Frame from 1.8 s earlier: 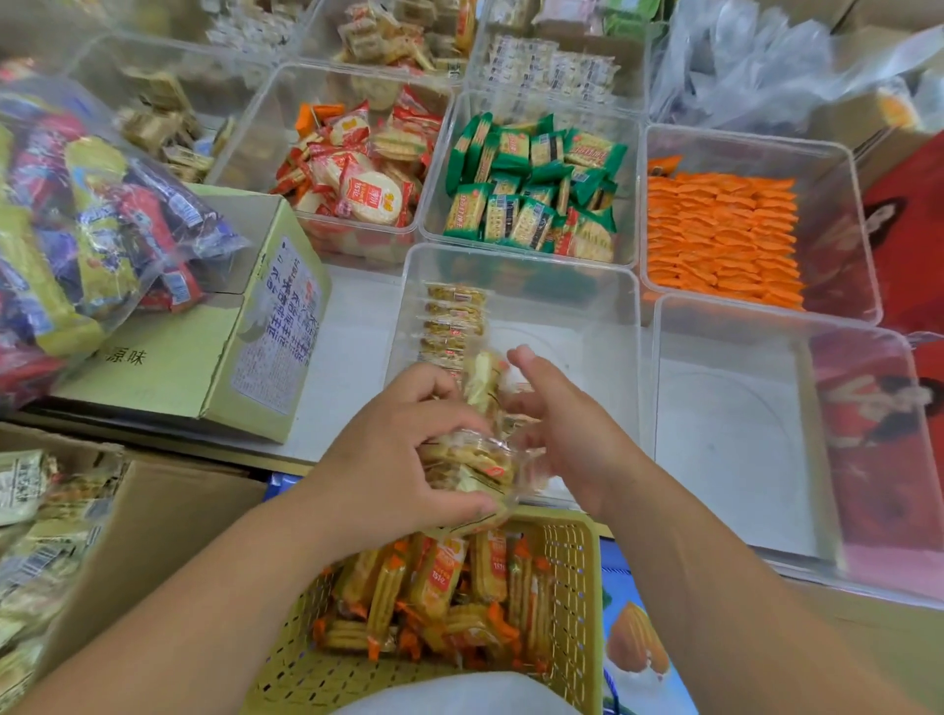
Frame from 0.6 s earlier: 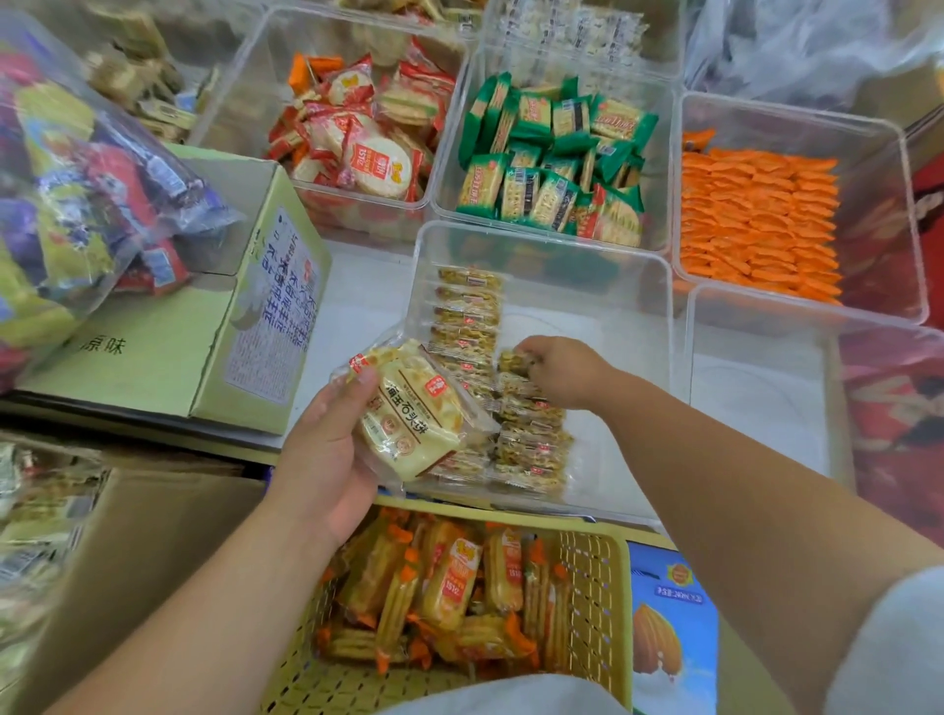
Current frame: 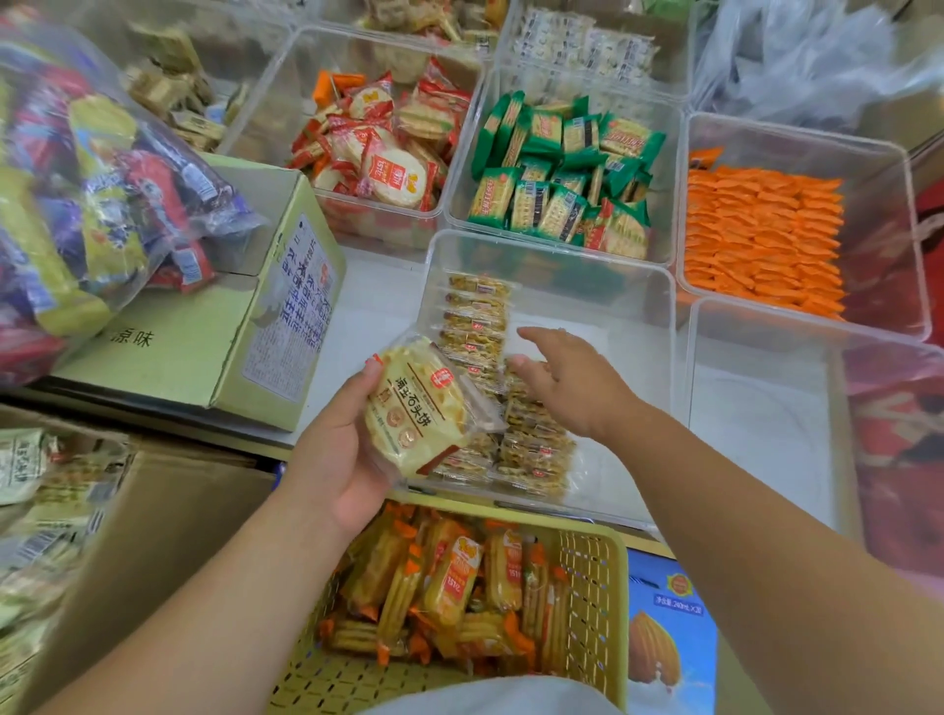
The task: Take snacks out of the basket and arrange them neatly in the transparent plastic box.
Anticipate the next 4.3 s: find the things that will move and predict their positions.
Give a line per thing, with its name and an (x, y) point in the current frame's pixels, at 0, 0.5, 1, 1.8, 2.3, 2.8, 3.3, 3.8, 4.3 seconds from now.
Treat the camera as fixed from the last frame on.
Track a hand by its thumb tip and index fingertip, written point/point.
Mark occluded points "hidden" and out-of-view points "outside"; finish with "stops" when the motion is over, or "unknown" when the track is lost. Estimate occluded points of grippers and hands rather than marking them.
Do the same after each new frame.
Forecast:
yellow wrapped cracker packet: (417, 405) (468, 441) (562, 319) (523, 348) (539, 359) (539, 359) (539, 359) hidden hidden
yellow wrapped cracker packet: hidden (442, 398) (433, 409) (431, 401) (552, 418) (563, 315) (525, 342) (528, 340) (535, 386)
left hand: (387, 370)/(412, 364) (398, 357)/(459, 386) (397, 397)/(420, 385) (390, 385)/(415, 364) (538, 469)/(548, 414) (448, 422)/(396, 341) (457, 422)/(398, 341) (458, 424)/(399, 342) (233, 637)/(213, 543)
right hand: (514, 355)/(519, 323) (505, 452)/(481, 405) (584, 325)/(576, 312) (510, 348)/(520, 320) (551, 380)/(523, 375) (565, 327)/(561, 314) (527, 335)/(517, 330) (517, 348)/(531, 318) (346, 518)/(358, 443)

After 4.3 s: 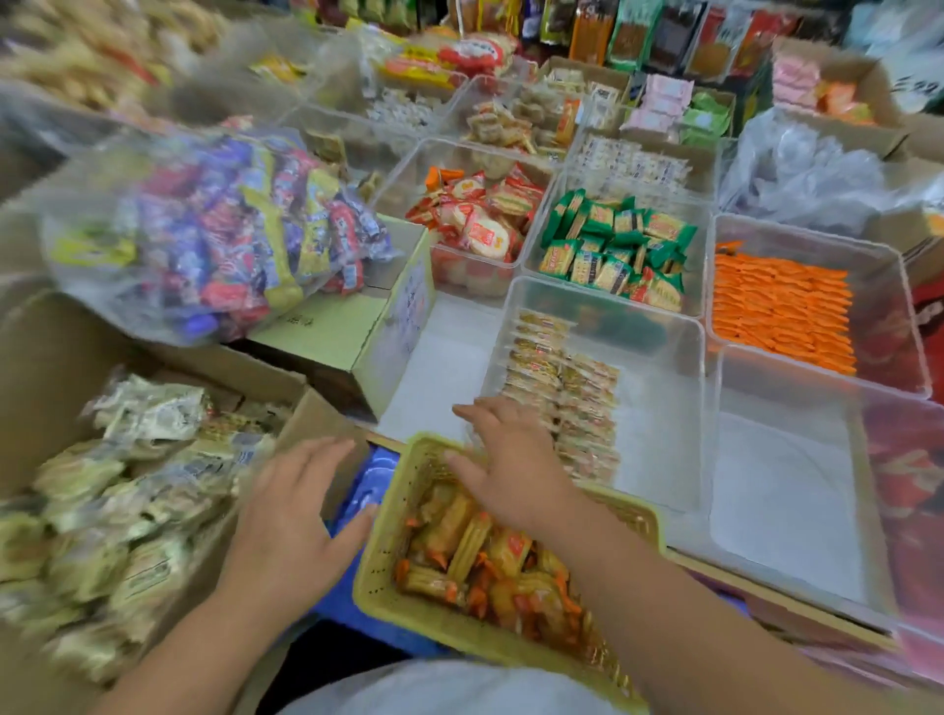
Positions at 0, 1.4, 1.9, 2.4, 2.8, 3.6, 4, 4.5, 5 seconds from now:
yellow wrapped cracker packet: hidden hidden hidden hidden hidden (174, 488) (555, 490) (617, 479) (631, 379)
yellow wrapped cracker packet: hidden (76, 562) (71, 561) (100, 585) (104, 582) (169, 504) (379, 506) (468, 475) (530, 400)
left hand: (373, 505)/(352, 455) (17, 550)/(3, 536) (18, 550)/(89, 496) (57, 586)/(126, 511) (55, 581)/(121, 497) (102, 522)/(166, 475) (381, 518)/(402, 488) (507, 472)/(499, 455) (550, 389)/(532, 375)
right hand: (446, 451)/(455, 405) (158, 561)/(205, 534) (167, 555)/(206, 538) (163, 552)/(209, 539) (164, 551)/(206, 540) (238, 496)/(233, 485) (549, 517)/(554, 479) (566, 540)/(592, 485) (617, 398)/(617, 376)

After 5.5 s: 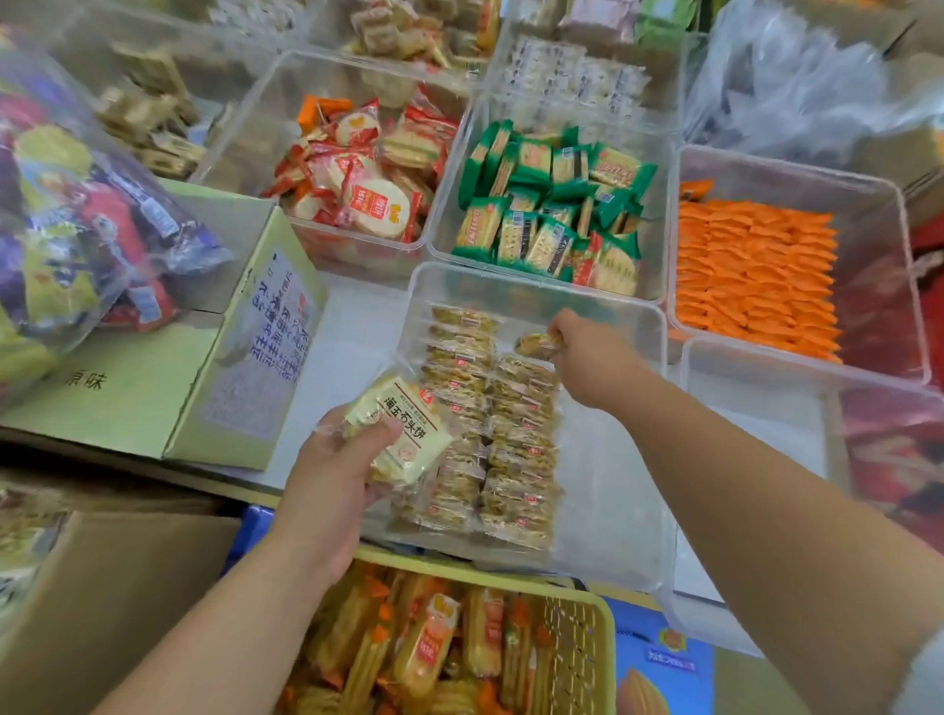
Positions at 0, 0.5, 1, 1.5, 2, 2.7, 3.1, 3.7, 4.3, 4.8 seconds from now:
yellow wrapped cracker packet: (538, 345) (521, 361) (514, 364) (528, 358) stops
yellow wrapped cracker packet: (400, 429) (398, 431) (397, 427) (424, 433) (457, 425) (538, 319) (517, 329) (531, 338) (515, 335) (528, 331)
yellow wrapped cracker packet: hidden hidden hidden (411, 497) (442, 487) (406, 457) (403, 457) (403, 455) (405, 454) (398, 447)
left hand: (404, 426)/(393, 406) (394, 428)/(391, 409) (392, 427)/(391, 409) (425, 430)/(428, 413) (428, 368)/(463, 402) (396, 371)/(406, 384) (395, 388)/(409, 401) (387, 391)/(406, 406) (392, 388)/(396, 406) (390, 387)/(398, 408)
right hand: (569, 350)/(558, 339) (537, 356)/(519, 354) (498, 372)/(511, 339) (468, 477)/(431, 394) (454, 512)/(451, 405) (571, 333)/(563, 311) (540, 327)/(527, 319) (542, 318)/(569, 320) (531, 313)/(533, 354) (583, 353)/(576, 373)

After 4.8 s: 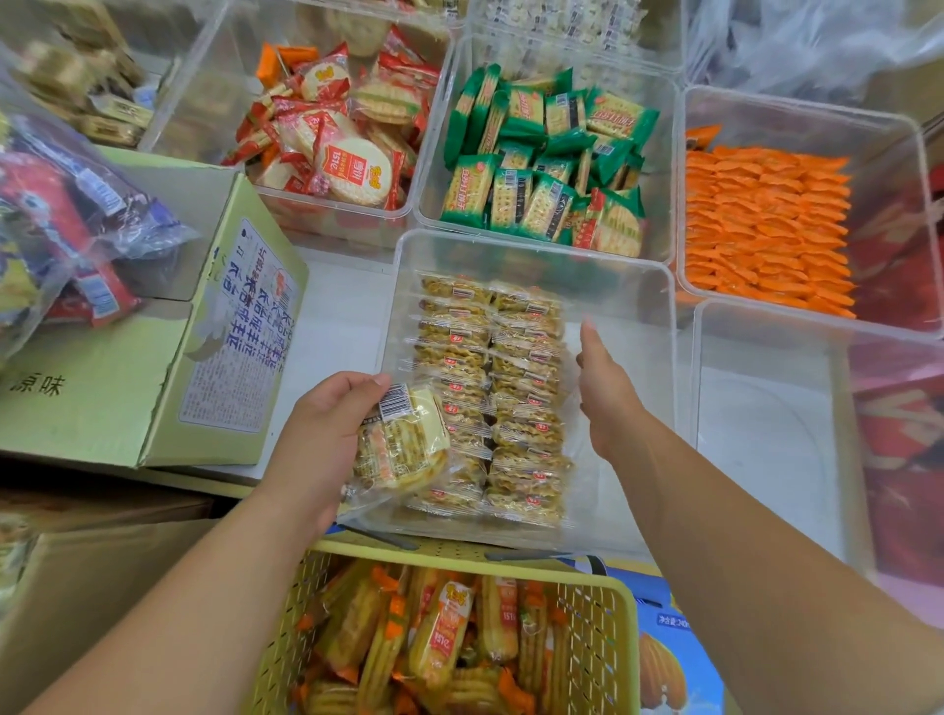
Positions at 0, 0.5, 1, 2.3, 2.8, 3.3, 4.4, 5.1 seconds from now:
yellow wrapped cracker packet: (398, 438) (407, 438) (405, 432) (564, 632) (635, 525) (586, 512) (572, 512) hidden
left hand: (385, 373)/(396, 396) (388, 373)/(397, 399) (394, 371)/(404, 390) (574, 615)/(527, 534) (602, 619)/(564, 518) (573, 609)/(507, 550) (549, 590)/(512, 536) outside
right hand: (589, 322)/(579, 343) (558, 351)/(562, 355) (550, 396)/(574, 399) outside/(548, 592) (658, 536)/(625, 496) (622, 502)/(593, 492) (607, 498)/(620, 522) outside

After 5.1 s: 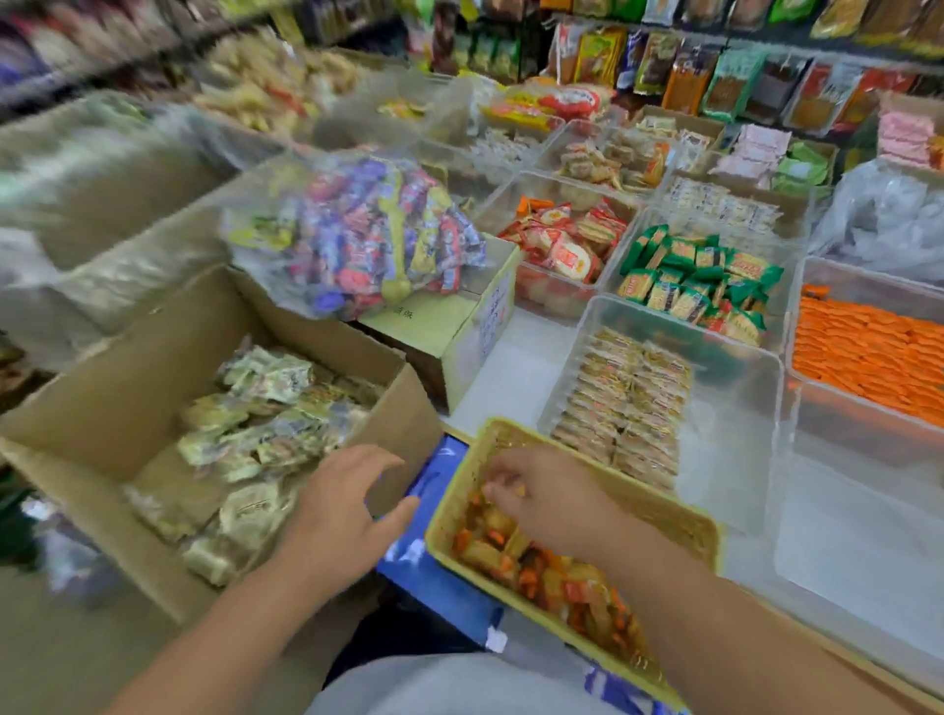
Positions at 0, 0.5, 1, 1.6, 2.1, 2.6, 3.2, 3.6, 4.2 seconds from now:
yellow wrapped cracker packet: hidden (257, 551) (257, 551) (256, 550) (274, 494) (275, 491) (276, 491) (276, 486) (275, 479)
bunch of yellow cracker packets: hidden (202, 562) (202, 562) (229, 582) (225, 584) (187, 557) (229, 542) (252, 564) (240, 541)
left hand: (413, 501)/(399, 476) (179, 495)/(176, 459) (163, 535)/(169, 517) (205, 579)/(234, 553) (210, 581)/(234, 566) (206, 561)/(216, 546) (223, 490)/(224, 520) (271, 530)/(256, 534) (231, 562)/(272, 507)
right hand: (488, 483)/(481, 475) (253, 500)/(285, 492) (258, 502)/(292, 491) (269, 552)/(273, 562) (275, 499)/(300, 505) (259, 495)/(296, 507) (261, 496)/(297, 508) (258, 492)/(296, 509) (255, 485)/(281, 502)

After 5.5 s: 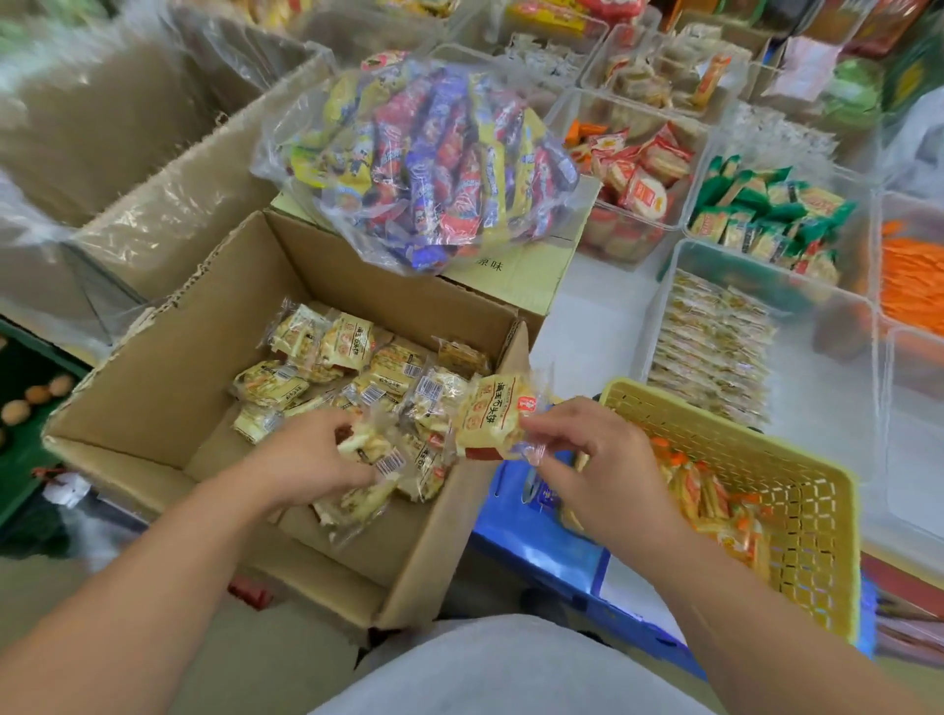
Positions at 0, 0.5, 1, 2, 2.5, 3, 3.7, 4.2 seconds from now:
yellow wrapped cracker packet: (497, 414) (755, 473) outside (781, 421) (784, 436) (760, 444) (781, 439) (800, 429)
bunch of yellow cracker packets: (366, 469) (633, 462) (748, 413) (749, 380) stops
left hand: (380, 479)/(366, 434) (667, 473)/(624, 443) (795, 411)/(721, 386) (774, 378)/(740, 365) (777, 375)/(742, 362) (772, 378)/(735, 365) (773, 382)/(726, 371) (777, 386)/(741, 369)
right hand: (532, 451)/(520, 420) (789, 475)/(796, 473) outside (815, 418)/(795, 418) (816, 429)/(811, 435) (800, 453)/(781, 459) (824, 443)/(826, 443) (799, 409)/(809, 423)

